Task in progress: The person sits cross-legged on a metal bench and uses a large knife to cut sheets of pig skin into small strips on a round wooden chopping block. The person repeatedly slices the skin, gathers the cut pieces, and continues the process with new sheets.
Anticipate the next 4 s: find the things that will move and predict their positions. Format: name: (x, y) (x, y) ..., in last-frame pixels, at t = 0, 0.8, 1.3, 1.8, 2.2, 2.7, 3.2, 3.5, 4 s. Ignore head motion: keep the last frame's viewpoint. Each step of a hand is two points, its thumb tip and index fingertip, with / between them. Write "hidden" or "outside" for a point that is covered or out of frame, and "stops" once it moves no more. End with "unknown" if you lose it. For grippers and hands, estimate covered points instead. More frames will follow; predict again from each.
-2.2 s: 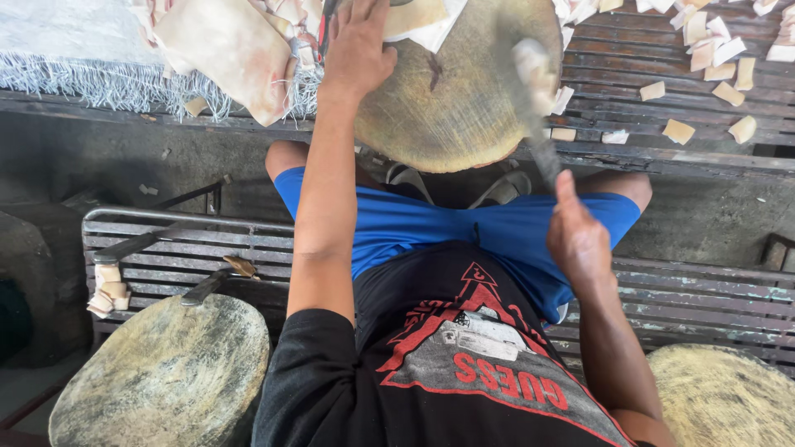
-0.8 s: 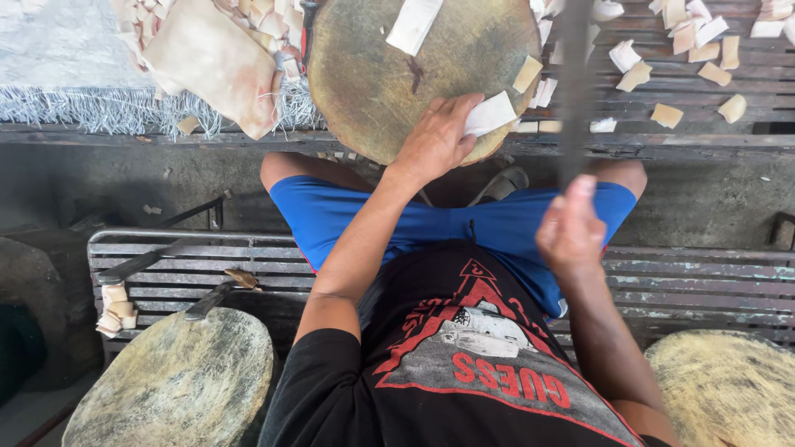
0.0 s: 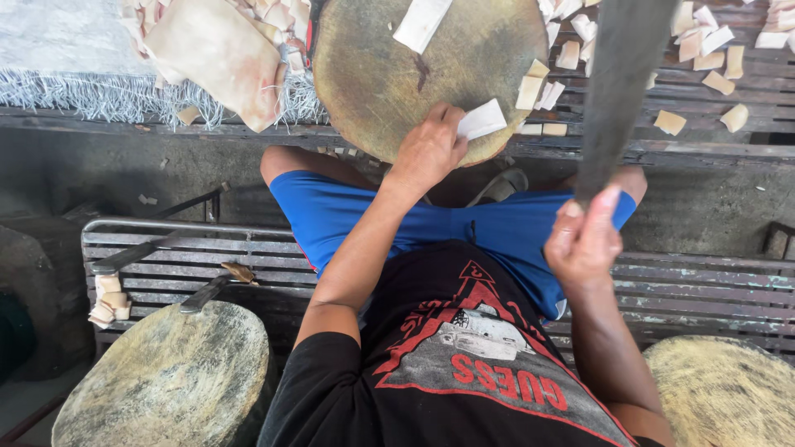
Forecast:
large knife with wooden handle: (615, 99) (579, 104) (507, 126) (590, 85) (643, 94) (635, 98) (571, 99) (592, 98) (602, 89)
strip of pig skin: (424, 20) (424, 20) (424, 20) (468, 11) (502, 111) (499, 113) (492, 116) (481, 117) (474, 120)
left hand: (463, 139)/(458, 120) (470, 138)/(455, 112) (406, 74)/(386, 43) (454, 60)/(446, 12) (473, 142)/(485, 96) (479, 140)/(484, 92) (481, 140)/(484, 93) (464, 145)/(462, 109) (467, 142)/(461, 108)
right hand: (570, 210)/(602, 179) (562, 215)/(592, 183) (538, 229)/(549, 193) (587, 187)/(610, 149) (605, 195)/(648, 162) (593, 201)/(631, 175) (560, 211)/(585, 178) (581, 209)/(611, 175) (586, 204)/(620, 169)

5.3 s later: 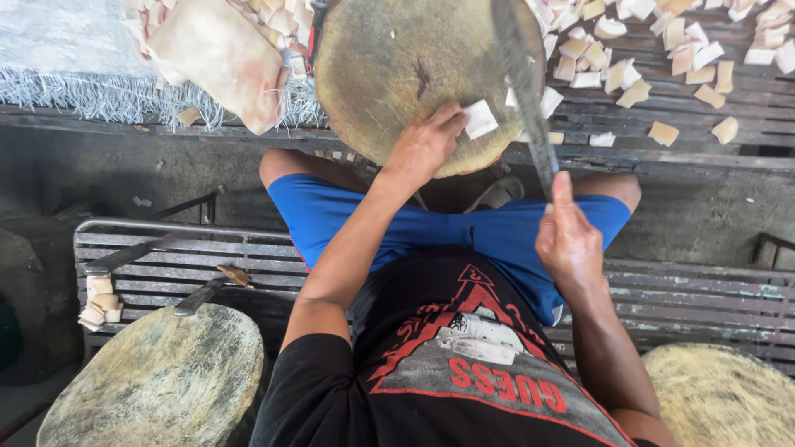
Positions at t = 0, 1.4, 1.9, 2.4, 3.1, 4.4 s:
large knife with wooden handle: (528, 106) (584, 88) (592, 88) (554, 108) (610, 101) (609, 100)
strip of pig skin: hidden hidden (485, 53) (496, 123) (492, 117) (470, 121)
right hand: (552, 210)/(568, 173) (583, 183)/(608, 148) (583, 189)/(611, 151) (569, 206)/(590, 170) (578, 202)/(608, 169) (568, 206)/(599, 172)

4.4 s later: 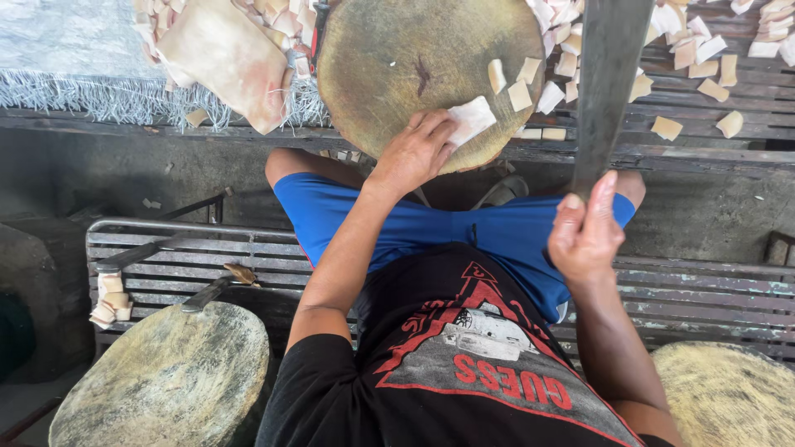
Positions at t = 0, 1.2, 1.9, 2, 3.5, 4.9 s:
large knife with wooden handle: (605, 99) (476, 125) (494, 120) (469, 123) (615, 78) (543, 109)
strip of pig skin: (468, 122) (460, 125) (459, 130) (455, 134) hidden hidden
strip of pig skin: hidden hidden hidden hidden (546, 5) (481, 124)
left hand: (451, 150)/(454, 126) (436, 138)/(447, 122) (459, 155)/(436, 128) (457, 159)/(437, 130) (517, 9)/outside (470, 143)/(468, 122)
right hand: (566, 205)/(596, 171) (523, 216)/(523, 175) (534, 221)/(539, 188) (526, 222)/(524, 186) (591, 165)/(624, 125) (562, 206)/(577, 166)

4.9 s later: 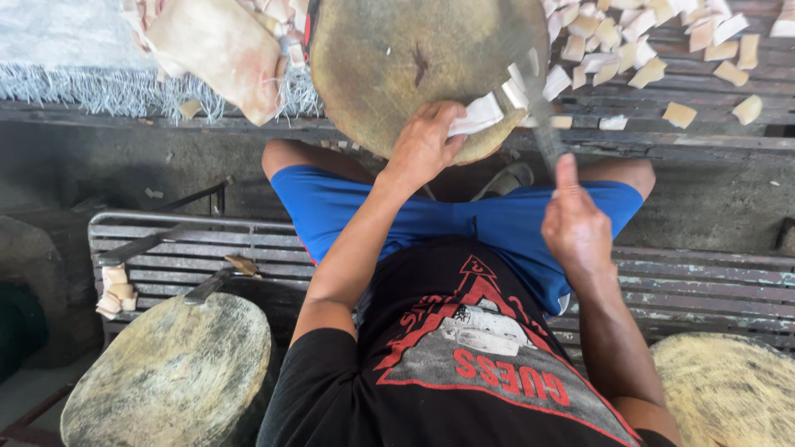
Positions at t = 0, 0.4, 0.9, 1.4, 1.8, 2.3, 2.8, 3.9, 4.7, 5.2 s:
large knife with wooden handle: (537, 99) (516, 97) (507, 102) (499, 103) (482, 109) (567, 71) (508, 51) (289, 48) (320, 12) outside
large stamped sheet of pig skin: (214, 48) (214, 48) (214, 48) (214, 48) (214, 48) (214, 48) (214, 48) (258, 57) (207, 53) outside
left hand: (462, 136)/(460, 114) (462, 138)/(460, 110) (464, 134)/(460, 116) (465, 135)/(460, 119) (463, 145)/(456, 121) (458, 150)/(453, 144) (418, 110)/(410, 96) (262, 70)/(246, 86) (160, 31)/(165, 26) outside
right hand: (558, 200)/(572, 159) (552, 202)/(562, 160) (545, 204)/(553, 162) (539, 208)/(546, 169) (528, 211)/(527, 170) (581, 166)/(595, 125) (513, 128)/(533, 74) (321, 100)/(318, 55) (351, 77)/(350, 22) (485, 67)/(517, 10)

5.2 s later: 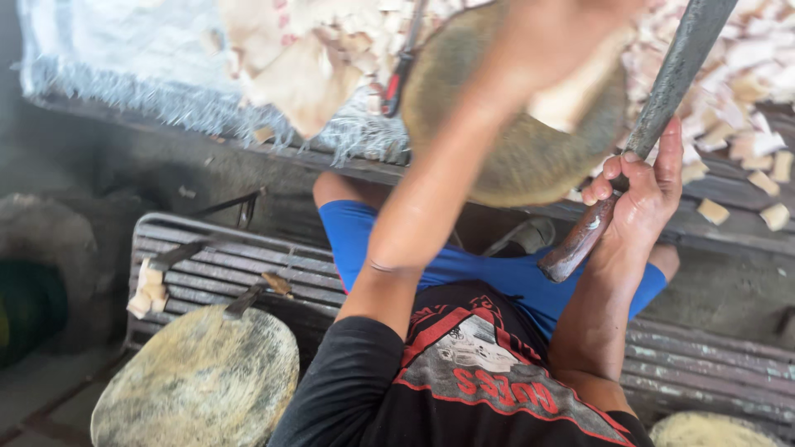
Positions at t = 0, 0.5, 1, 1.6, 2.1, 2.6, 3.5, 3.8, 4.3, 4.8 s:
large knife with wooden handle: (665, 89) (794, 164) (751, 165) (767, 137) outside outside (636, 162) (776, 226) (658, 192) (662, 184)
large stamped sheet of pig skin: (578, 68) (645, 88) (638, 76) (658, 85) (713, 104) (778, 127) (666, 145) (654, 144) (658, 155) (656, 159)
left hand: outside (593, 55)/(530, 10) (553, 35)/outside (586, 61)/(583, 47) unknown
right hand: (627, 162)/(678, 119) (729, 214)/(786, 193) (700, 240)/(753, 213) (725, 223)/(764, 187) outside (790, 286)/outside (619, 265)/(646, 231) (699, 303)/(772, 298) (634, 289)/(670, 260) (634, 280)/(680, 257)

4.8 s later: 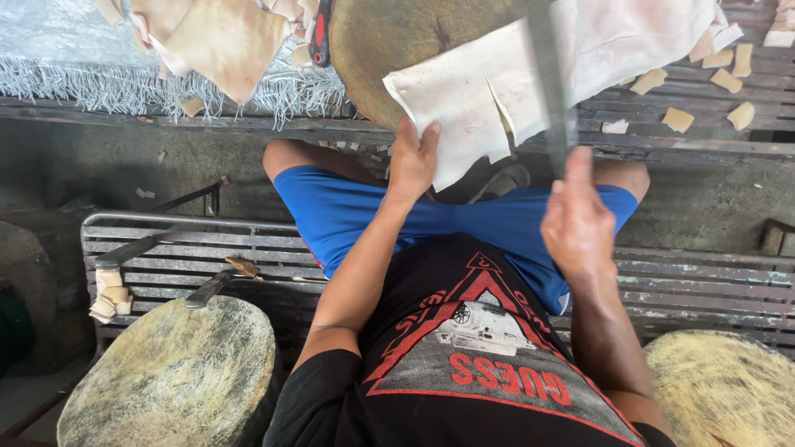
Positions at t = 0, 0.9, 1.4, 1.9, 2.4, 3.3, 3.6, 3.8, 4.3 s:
large knife with wooden handle: (550, 87) (583, 72) (483, 78) (494, 96) (621, 74) (541, 70) (492, 85) (466, 90) (473, 90)
large stamped sheet of pig skin: (553, 68) (639, 30) stops
square piece of pig skin: (450, 114) (459, 93) (452, 96) (452, 95) (456, 97) (442, 85) (443, 103) stops
left hand: (436, 125)/(421, 122) (439, 74)/(429, 60) (417, 83)/(404, 65) (405, 81)/(402, 74) (411, 77)/(409, 70) (409, 94)/(397, 81) (426, 137)/(413, 125) (428, 134)/(416, 125) (415, 120)/(414, 132)
right hand: (561, 192)/(590, 153) (581, 163)/(608, 119) (517, 192)/(521, 143) (533, 184)/(536, 138) (586, 184)/(636, 146) (548, 161)/(567, 114) (518, 194)/(528, 149) (508, 195)/(511, 148) (515, 199)/(518, 155)

